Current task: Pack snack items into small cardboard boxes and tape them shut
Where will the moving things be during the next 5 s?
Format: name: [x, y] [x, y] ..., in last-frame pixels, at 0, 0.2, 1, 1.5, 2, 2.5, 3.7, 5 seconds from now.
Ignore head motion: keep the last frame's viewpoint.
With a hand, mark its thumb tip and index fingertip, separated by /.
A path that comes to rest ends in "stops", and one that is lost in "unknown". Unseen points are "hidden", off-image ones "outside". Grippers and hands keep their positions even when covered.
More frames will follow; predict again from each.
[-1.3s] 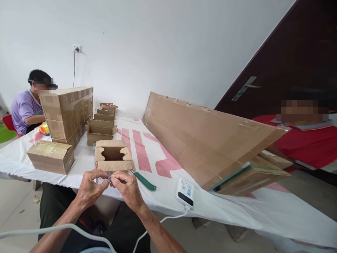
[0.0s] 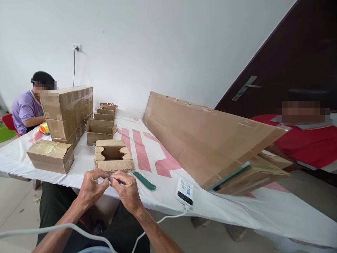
left hand: [106, 180]/[111, 181] [106, 179]/[110, 182] [105, 179]/[109, 183] [110, 178]/[109, 182] [111, 177]/[109, 180] [111, 177]/[108, 181] [110, 183]/[113, 188] [106, 184]/[109, 187]

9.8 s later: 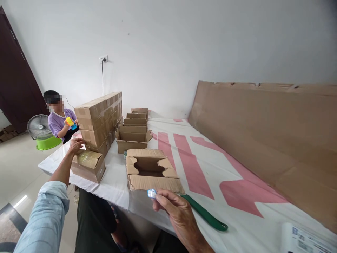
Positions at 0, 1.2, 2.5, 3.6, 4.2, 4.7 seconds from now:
small blue-and-white wrapped candy: [152, 193] [153, 208] [157, 205] [158, 201] [157, 203] [155, 208]
left hand: [84, 137]/[83, 137] [158, 209]/[151, 209] [157, 207]/[162, 211] [155, 206]/[160, 215] [153, 207]/[158, 218] [151, 207]/[150, 217]
right hand: [155, 193]/[155, 202] [159, 211]/[156, 209] [159, 204]/[157, 210] [159, 203]/[159, 213] [157, 203]/[155, 211] [158, 206]/[157, 214]

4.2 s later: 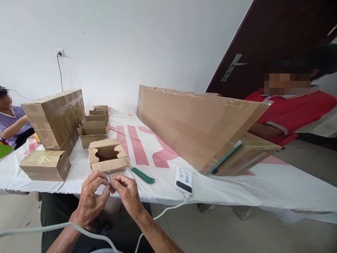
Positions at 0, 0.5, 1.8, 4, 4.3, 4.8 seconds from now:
small blue-and-white wrapped candy: [109, 180] [108, 184] [107, 176] [97, 176] [92, 174] [82, 177]
left hand: [107, 184]/[110, 190] [105, 184]/[104, 191] [36, 141]/[34, 145] [35, 139]/[31, 137] [66, 161]/[66, 161] [81, 178]/[83, 178]
right hand: [109, 179]/[109, 186] [110, 182]/[110, 188] [107, 172]/[109, 179] [97, 171]/[99, 178] [92, 169]/[94, 176] [83, 173]/[87, 179]

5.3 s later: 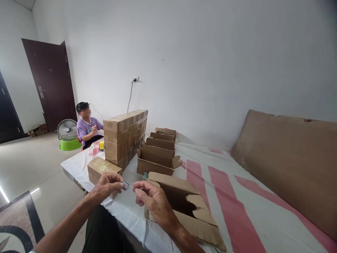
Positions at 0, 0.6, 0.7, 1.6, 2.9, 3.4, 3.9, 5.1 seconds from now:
small blue-and-white wrapped candy: [126, 186] [102, 143] [103, 143] [105, 144] hidden hidden hidden hidden
open small cardboard box with notched flaps: [180, 206] [180, 206] [180, 206] [180, 206] [180, 206] [180, 206] [180, 206] [181, 233]
left hand: [126, 184]/[124, 186] [103, 140]/[104, 140] [104, 141]/[105, 142] [106, 143]/[106, 146] [107, 142]/[105, 143] [110, 137]/[108, 138] unknown
right hand: [133, 188]/[132, 189] [120, 136]/[112, 126] [120, 135]/[113, 125] [126, 140]/[120, 132] unknown

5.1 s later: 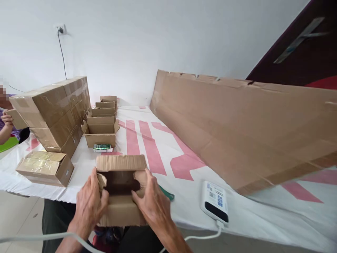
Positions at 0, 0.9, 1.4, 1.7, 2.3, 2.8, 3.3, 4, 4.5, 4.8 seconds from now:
open small cardboard box with notched flaps: [122, 188] [104, 161] [100, 150] [99, 146] [98, 135] [99, 136] [96, 147] stops
small taped cardboard box: [45, 168] [45, 168] [45, 168] [45, 168] [45, 168] [45, 168] [45, 168] [94, 185] [97, 193] [97, 188]
green utility knife: [166, 193] [166, 193] [166, 193] [154, 184] [159, 182] [158, 181] [165, 175] [164, 177] [166, 185] [168, 192]
left hand: [101, 189]/[97, 165] [101, 186]/[100, 184] [105, 163]/[103, 166] [103, 156]/[101, 160] [102, 146]/[98, 148] [104, 153]/[102, 149] [91, 180]/[93, 162] [98, 193]/[94, 165] [73, 187]/[73, 175] [72, 183]/[78, 173]
right hand: [136, 189]/[143, 168] [124, 147]/[125, 153] [138, 173]/[137, 163] [157, 189]/[156, 181] [161, 186]/[159, 182] [160, 185]/[159, 182] [168, 179]/[169, 180] [168, 178]/[168, 177] [115, 178]/[115, 168] [116, 179]/[116, 167]

